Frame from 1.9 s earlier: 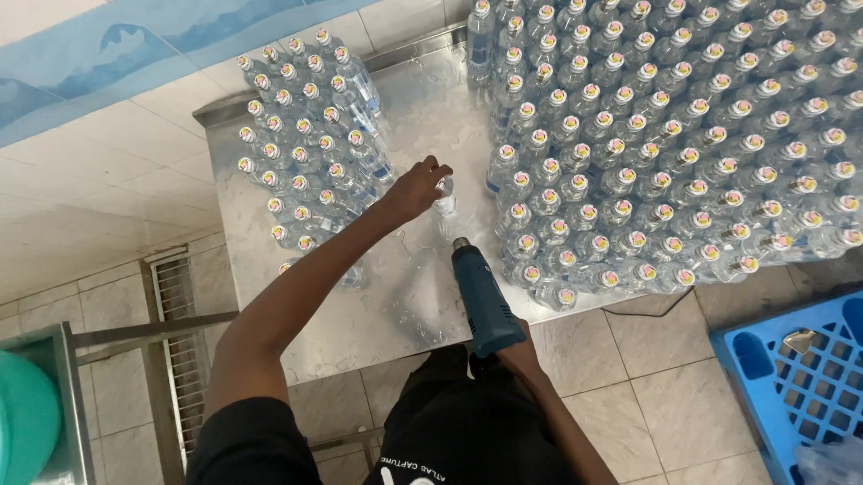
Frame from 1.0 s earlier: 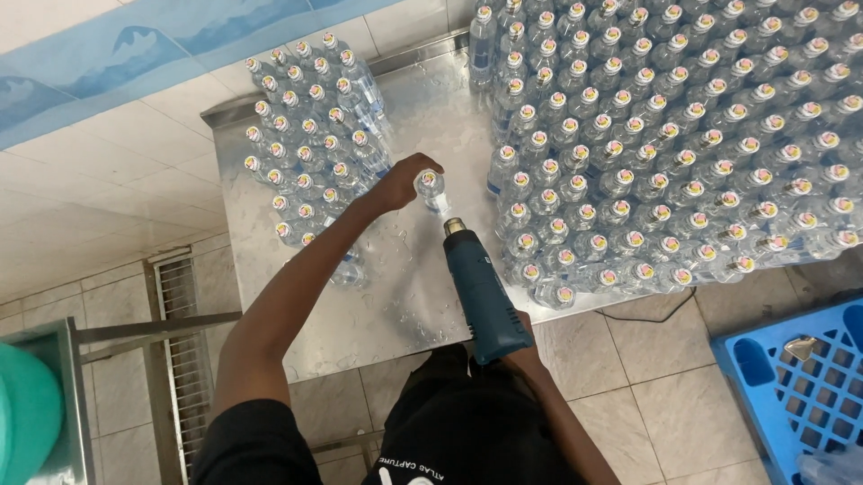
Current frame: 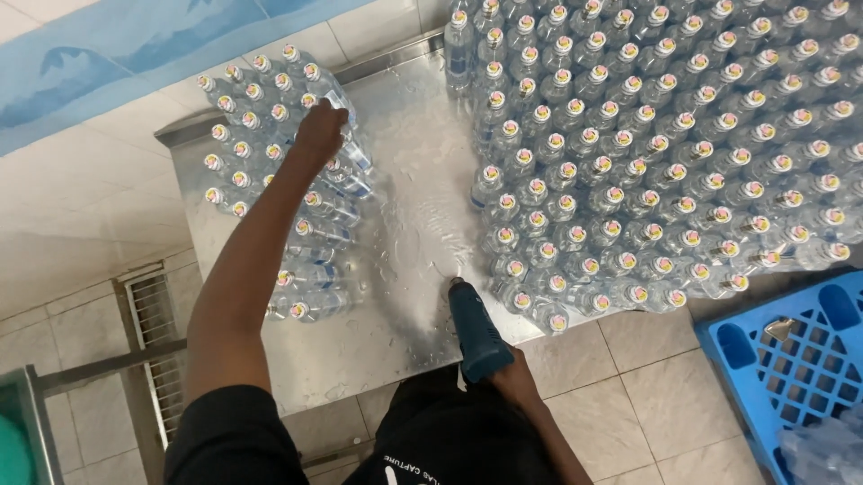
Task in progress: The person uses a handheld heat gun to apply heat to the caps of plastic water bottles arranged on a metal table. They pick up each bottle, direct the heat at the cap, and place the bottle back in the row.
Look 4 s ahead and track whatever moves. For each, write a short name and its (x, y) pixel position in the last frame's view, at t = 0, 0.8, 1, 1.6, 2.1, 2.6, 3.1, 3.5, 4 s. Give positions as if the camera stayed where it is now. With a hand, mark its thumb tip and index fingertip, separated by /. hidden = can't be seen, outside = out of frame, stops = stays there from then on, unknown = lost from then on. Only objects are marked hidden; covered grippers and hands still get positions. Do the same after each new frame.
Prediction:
teal heat gun: (475, 330) (469, 337) (470, 326) (466, 330) (462, 335) (461, 317) (462, 343) (455, 349) (469, 379)
clear capped water bottle: (483, 190) (446, 195) (419, 217) (411, 228) (406, 228) (404, 230) (385, 217) (369, 206) (357, 211)
left hand: (330, 130)/(341, 127) (450, 182)/(442, 173) (425, 199)/(418, 190) (408, 220)/(409, 204) (395, 226)/(404, 209) (383, 210)/(394, 197) (378, 210)/(371, 187) (360, 200)/(366, 184) (506, 248)/(509, 234)
right hand: (476, 362)/(481, 348) (471, 369)/(473, 370) (465, 370)/(472, 366) (458, 373)/(471, 374) (462, 368)/(474, 375) (459, 355)/(468, 357) (463, 376)/(472, 379) (459, 373)/(462, 377) (477, 409)/(477, 402)

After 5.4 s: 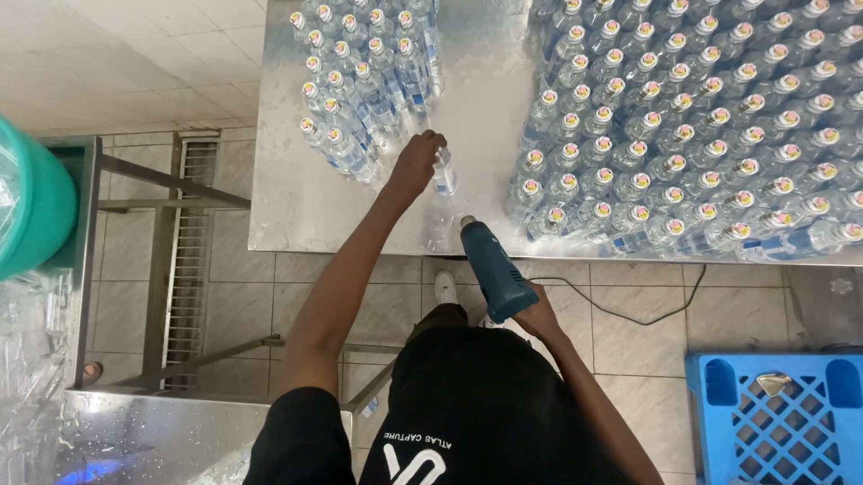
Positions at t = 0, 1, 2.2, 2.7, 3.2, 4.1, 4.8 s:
clear capped water bottle: hidden (525, 177) (487, 168) (438, 171) (439, 171) (443, 169) (407, 105)
left hand: (438, 159)/(442, 146) (435, 161)/(435, 150) (490, 161)/(494, 142) (441, 162)/(438, 145) (435, 161)/(442, 150) (445, 148)/(450, 144) (406, 97)/(406, 86)

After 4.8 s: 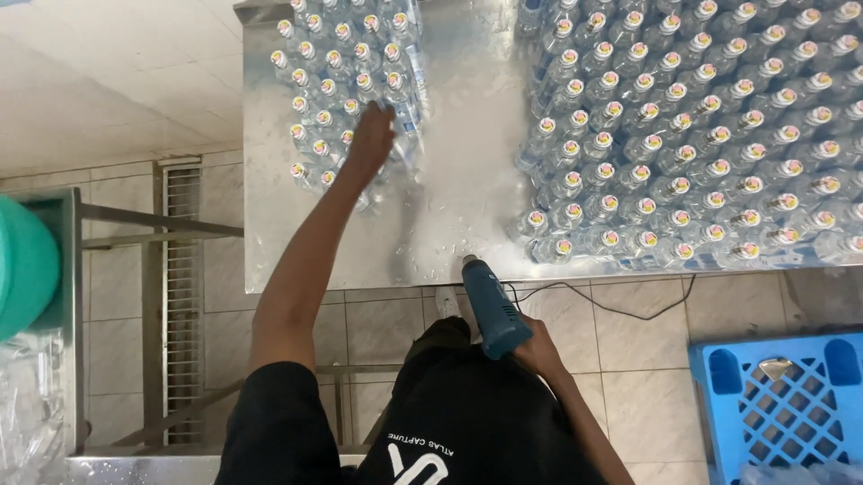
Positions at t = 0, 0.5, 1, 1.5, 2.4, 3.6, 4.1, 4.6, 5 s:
teal heat gun: (492, 307) (489, 313) (504, 315) (490, 292) (497, 297) (482, 290) (479, 295) (468, 283) (531, 338)
clear capped water bottle: (529, 228) (529, 228) (483, 207) (439, 201) (438, 197) (409, 172) (394, 160) stops
left hand: (396, 129)/(394, 119) (510, 217)/(519, 191) (490, 195)/(479, 183) (449, 189)/(433, 176) (437, 185)/(440, 177) (394, 158)/(403, 146) (388, 119)/(390, 118) (444, 150)/(449, 137) (562, 256)/(572, 242)
right hand: (497, 335)/(506, 337) (497, 334)/(506, 342) (508, 348)/(516, 348) (496, 320)/(496, 319) (500, 331)/(505, 326) (488, 319)/(494, 320) (478, 326)/(494, 333) (478, 304)/(485, 317) (540, 361)/(546, 364)

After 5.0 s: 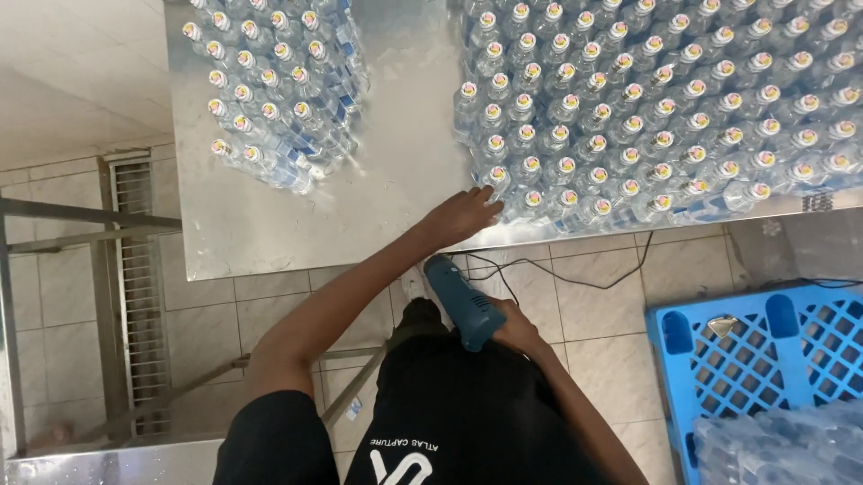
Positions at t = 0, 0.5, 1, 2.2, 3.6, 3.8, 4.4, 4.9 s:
teal heat gun: (461, 302) (484, 280) (461, 274) (453, 264) (450, 285) (443, 288) (464, 275) (455, 274)
clear capped water bottle: (485, 209) (403, 194) (399, 188) (388, 185) (301, 158) (302, 160) (302, 160) hidden
clear capped water bottle: hidden (465, 113) (465, 113) (465, 113) (465, 113) (465, 113) (422, 147) (393, 200)
left hand: (494, 221)/(503, 207) (399, 186)/(402, 175) (397, 172)/(385, 162) (382, 173)/(391, 160) (296, 142)/(295, 128) (394, 116)/(401, 98) (430, 135)/(416, 116) (397, 175)/(379, 171)
right hand: (470, 322)/(478, 326) (499, 308)/(502, 312) (469, 297)/(473, 303) (460, 294)/(472, 301) (454, 309)/(465, 316) (448, 305)/(452, 312) (470, 298)/(475, 298) (466, 294)/(469, 295)

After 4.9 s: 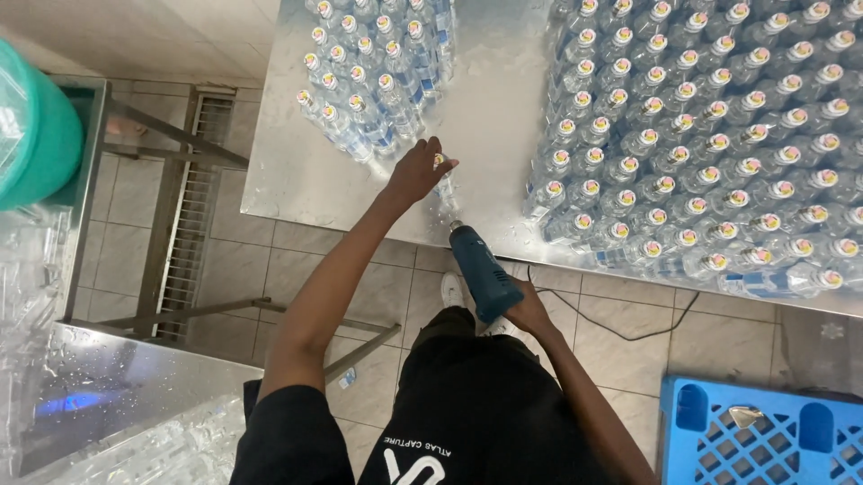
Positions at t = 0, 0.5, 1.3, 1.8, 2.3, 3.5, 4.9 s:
teal heat gun: (483, 272) (502, 271) (489, 273) (476, 267) (466, 272) (519, 311) (504, 283)
clear capped water bottle: (444, 186) (441, 183) (438, 184) (435, 185) (411, 170) hidden hidden
clear capped water bottle: hidden hidden (541, 201) (541, 201) (541, 201) (507, 203) (462, 193)
left hand: (455, 163)/(439, 155) (447, 164)/(435, 154) (434, 173)/(441, 163) (437, 177)/(437, 162) (394, 164)/(402, 150) (510, 190)/(497, 176) (466, 183)/(459, 168)
right hand: (488, 294)/(490, 296) (509, 299)/(519, 308) (491, 293)/(500, 302) (485, 286)/(488, 295) (485, 295)/(482, 287) (524, 329)/(522, 325) (507, 304)/(513, 314)

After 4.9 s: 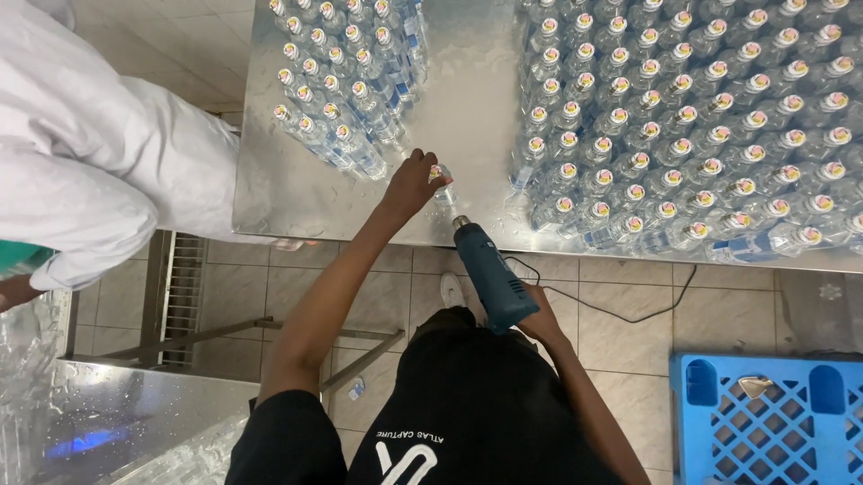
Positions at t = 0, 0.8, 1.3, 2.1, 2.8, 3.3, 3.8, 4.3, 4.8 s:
teal heat gun: (492, 275) (488, 272) (489, 284) (477, 277) (492, 296) (516, 286) (504, 281) stops
clear capped water bottle: (442, 191) (436, 189) (432, 198) (352, 159) (359, 161) stops
clear capped water bottle: (526, 166) (526, 166) (526, 166) (526, 166) (528, 165) (474, 192) (462, 193) (461, 190) (459, 186)
left hand: (445, 181)/(436, 168) (424, 182)/(439, 170) (429, 187)/(430, 173) (346, 140)/(327, 136) (532, 166)/(545, 156) (463, 181)/(475, 174) (463, 178)/(455, 164) (455, 178)/(456, 166) (449, 174)/(458, 163)
right hand: (497, 295)/(504, 305) (496, 296)/(505, 304) (496, 304)/(501, 314) (485, 297)/(493, 305) (510, 321)/(504, 306) (522, 313)/(520, 307) (511, 297)/(515, 308) stops

